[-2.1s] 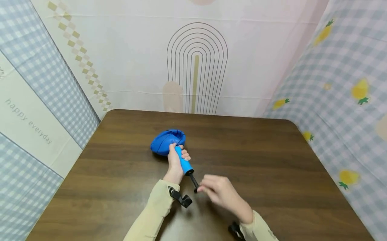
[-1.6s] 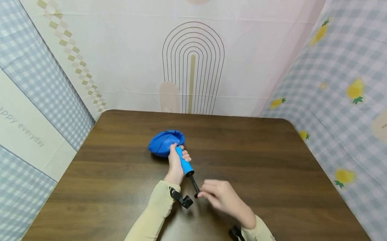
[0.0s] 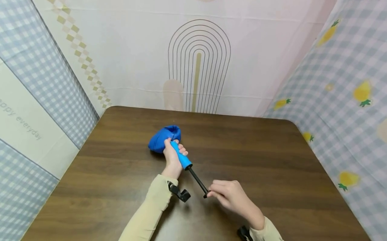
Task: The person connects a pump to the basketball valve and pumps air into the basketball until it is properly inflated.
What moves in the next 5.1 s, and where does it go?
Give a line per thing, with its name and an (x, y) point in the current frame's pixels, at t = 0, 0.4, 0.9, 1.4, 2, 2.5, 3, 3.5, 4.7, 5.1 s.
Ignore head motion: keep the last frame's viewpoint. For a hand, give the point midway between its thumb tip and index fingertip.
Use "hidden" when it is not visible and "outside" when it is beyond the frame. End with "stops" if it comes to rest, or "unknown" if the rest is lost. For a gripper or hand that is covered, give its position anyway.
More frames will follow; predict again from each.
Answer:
blue hand air pump: (181, 155) (183, 157) (188, 160) (188, 163) (186, 161) (188, 164) (181, 154) (181, 155) (186, 163) (191, 167)
right hand: (206, 191) (202, 190) (203, 186) (202, 183) (200, 182) (202, 188) (206, 199) (205, 192) stops

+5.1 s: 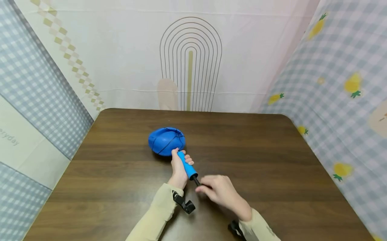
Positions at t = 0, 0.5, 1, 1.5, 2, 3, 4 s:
blue hand air pump: (187, 165) (182, 159) (180, 158) (181, 159) (181, 155) (180, 155) (184, 159)
left hand: (181, 149) (177, 144) (177, 143) (179, 143) (178, 139) (177, 139) (181, 142)
right hand: (202, 192) (203, 195) (197, 194) (198, 198) (201, 195) (196, 191) (196, 185)

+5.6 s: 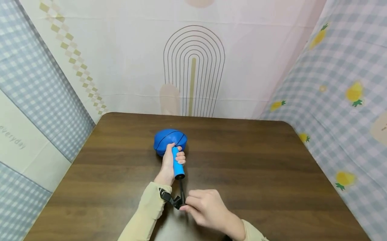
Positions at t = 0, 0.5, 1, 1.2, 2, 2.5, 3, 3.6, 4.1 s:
small blue basketball: (170, 142) (176, 142) (182, 143) (182, 144) (181, 143) (177, 137) (179, 139) (179, 141) (181, 144)
blue hand air pump: (178, 163) (182, 161) (185, 163) (185, 161) (182, 161) (182, 157) (182, 159) (182, 161) (184, 167)

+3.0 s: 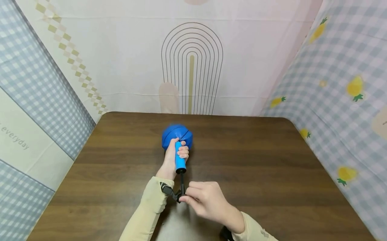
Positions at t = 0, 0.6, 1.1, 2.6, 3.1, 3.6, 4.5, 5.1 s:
blue hand air pump: (180, 157) (180, 159) (183, 165) (183, 169) (184, 164) (182, 163) stops
left hand: (182, 140) (181, 142) (184, 146) (184, 151) (186, 147) (183, 146) stops
right hand: (186, 196) (184, 209) (186, 198) (194, 209) (194, 205) (191, 200) (189, 203) (191, 204)

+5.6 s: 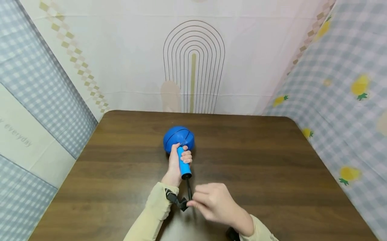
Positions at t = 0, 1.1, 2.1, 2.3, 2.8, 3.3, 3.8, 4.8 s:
right hand: (194, 203) (198, 192) (207, 203) (204, 196) (209, 204) (206, 191) (202, 189) (208, 200)

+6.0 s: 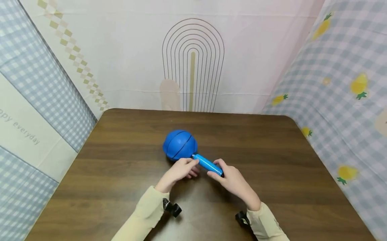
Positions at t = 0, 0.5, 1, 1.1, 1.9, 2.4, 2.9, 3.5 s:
small blue basketball: (180, 145) (177, 152) (177, 155) (177, 155) (181, 158) (182, 159) (175, 156) hidden
blue hand air pump: (208, 165) (213, 166) (214, 166) (214, 166) (221, 170) (224, 171) (256, 166) hidden
left hand: (200, 160) (199, 159) (199, 163) (199, 163) (202, 166) (203, 166) (193, 156) unknown
right hand: (212, 168) (216, 168) (217, 169) (218, 169) (225, 172) (229, 172) (259, 169) unknown

